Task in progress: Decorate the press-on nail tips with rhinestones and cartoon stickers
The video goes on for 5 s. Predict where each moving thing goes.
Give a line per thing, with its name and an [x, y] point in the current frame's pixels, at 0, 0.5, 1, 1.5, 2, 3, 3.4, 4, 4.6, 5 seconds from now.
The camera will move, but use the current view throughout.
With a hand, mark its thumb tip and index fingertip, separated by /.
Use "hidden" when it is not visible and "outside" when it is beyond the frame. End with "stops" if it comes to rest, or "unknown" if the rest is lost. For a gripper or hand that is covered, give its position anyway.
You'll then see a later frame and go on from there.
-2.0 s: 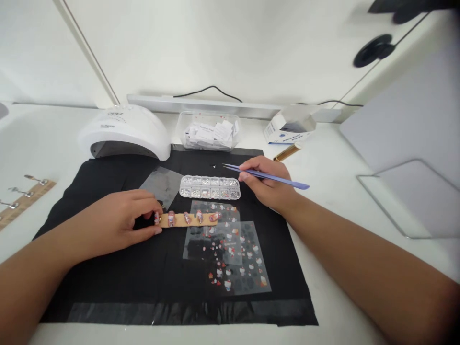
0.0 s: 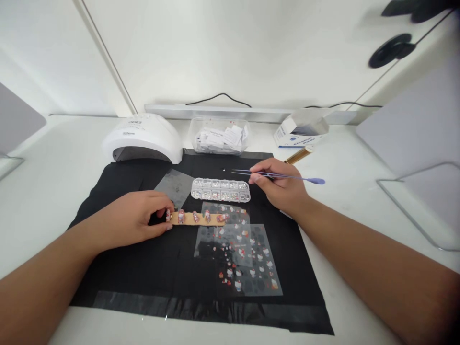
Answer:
purple tweezers: [278, 176] [280, 170] [270, 184] [275, 178] [279, 169] [274, 167] [273, 166] [272, 168] [271, 176] [268, 185]
right hand: [252, 174]/[249, 173] [261, 173]/[256, 177] [252, 187]/[252, 194] [255, 180]/[253, 187] [258, 164]/[257, 168] [250, 167]/[251, 165] [250, 166]/[251, 164] [249, 168]/[248, 167] [245, 178]/[244, 176] [249, 194]/[247, 197]

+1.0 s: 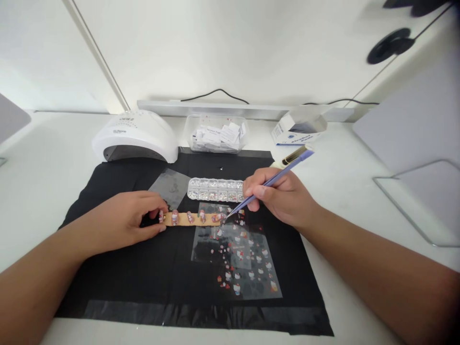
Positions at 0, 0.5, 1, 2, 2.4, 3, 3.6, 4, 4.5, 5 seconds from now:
purple tweezers: [269, 184] [274, 178] [278, 168] [272, 166] [272, 165] [270, 167] [270, 175] [268, 186] [263, 183] [263, 183]
right hand: [251, 188]/[250, 195] [254, 180]/[251, 187] [256, 163]/[255, 167] [248, 166]/[249, 163] [248, 165]/[248, 163] [247, 167]/[246, 166] [243, 178]/[242, 175] [248, 195]/[246, 199] [246, 194]/[241, 191] [246, 196]/[241, 191]

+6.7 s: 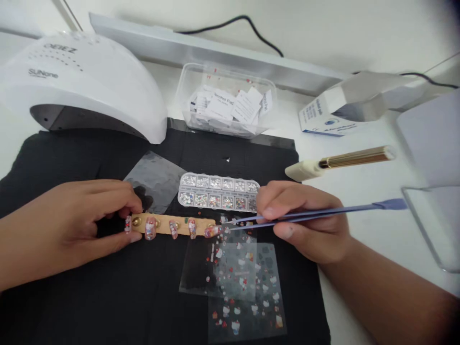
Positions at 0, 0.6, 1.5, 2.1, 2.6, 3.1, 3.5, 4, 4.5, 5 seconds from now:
purple tweezers: [313, 216] [317, 213] [309, 179] [301, 182] [300, 179] [296, 233] [289, 241] [293, 239] [296, 258] [288, 258]
wooden stand with pink nail tips: hidden [176, 222] [167, 222] [152, 199] [96, 190] outside outside outside outside outside
right hand: [274, 227]/[266, 222] [274, 215]/[268, 211] [279, 180]/[268, 177] [275, 178]/[263, 176] [275, 178]/[261, 174] [267, 230]/[249, 223] [262, 236]/[246, 235] [258, 227]/[248, 232] [258, 243]/[250, 251] [256, 249]/[244, 250]

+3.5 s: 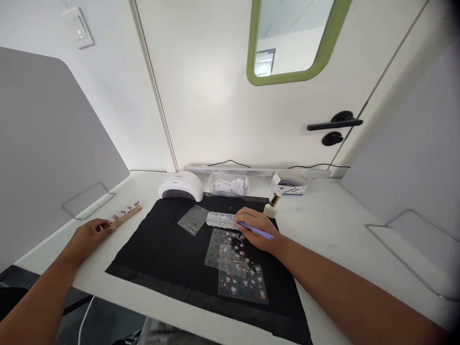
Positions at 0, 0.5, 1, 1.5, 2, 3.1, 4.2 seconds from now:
purple tweezers: [249, 227] [252, 228] [252, 234] [249, 234] [251, 222] [255, 213] [254, 213]
left hand: [117, 224]/[111, 226] [119, 224]/[112, 226] [111, 219]/[99, 211] [143, 205]/[137, 191] [212, 216]/[216, 212] [216, 229]/[221, 215] [216, 229]/[221, 216]
right hand: [238, 225]/[232, 224] [239, 224]/[233, 223] [237, 229]/[232, 227] [236, 230]/[230, 228] [237, 221]/[235, 221] [241, 216]/[238, 217] [241, 215]/[240, 217]

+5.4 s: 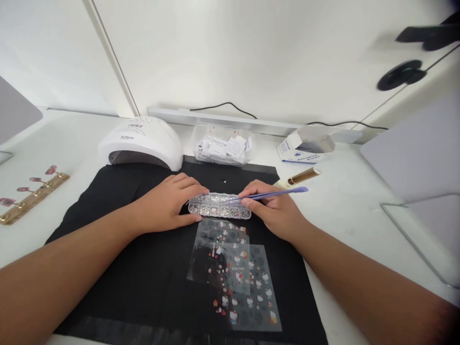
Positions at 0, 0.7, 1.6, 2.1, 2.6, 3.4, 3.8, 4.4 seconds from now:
purple tweezers: [264, 196] [266, 196] [268, 197] [269, 198] [274, 202] [273, 212] [255, 208] [255, 211]
left hand: [201, 216]/[209, 195] [201, 217]/[206, 198] [200, 217]/[195, 205] [199, 217]/[196, 206] [200, 218]/[197, 208] stops
right hand: [243, 198]/[239, 199] [243, 198]/[239, 200] [242, 199]/[240, 201] [243, 199]/[240, 200] [244, 201]/[240, 200] [250, 201]/[236, 195] [241, 204]/[228, 203] [239, 205]/[227, 206]

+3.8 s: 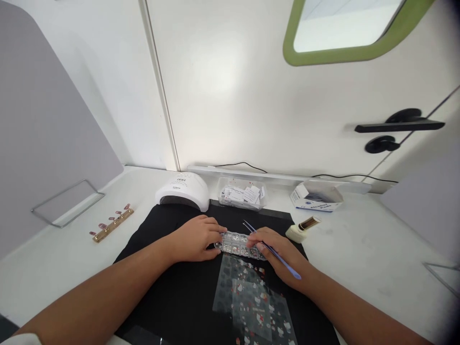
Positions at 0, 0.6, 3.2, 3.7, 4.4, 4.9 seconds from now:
purple tweezers: [272, 249] [272, 253] [272, 269] [271, 267] [269, 263] [269, 263]
wooden stand with blue nail tips: hidden hidden hidden [140, 167] [136, 190] [123, 213]
right hand: [259, 244]/[248, 242] [258, 246]/[247, 245] [253, 259]/[239, 255] [254, 260]/[241, 256] stops

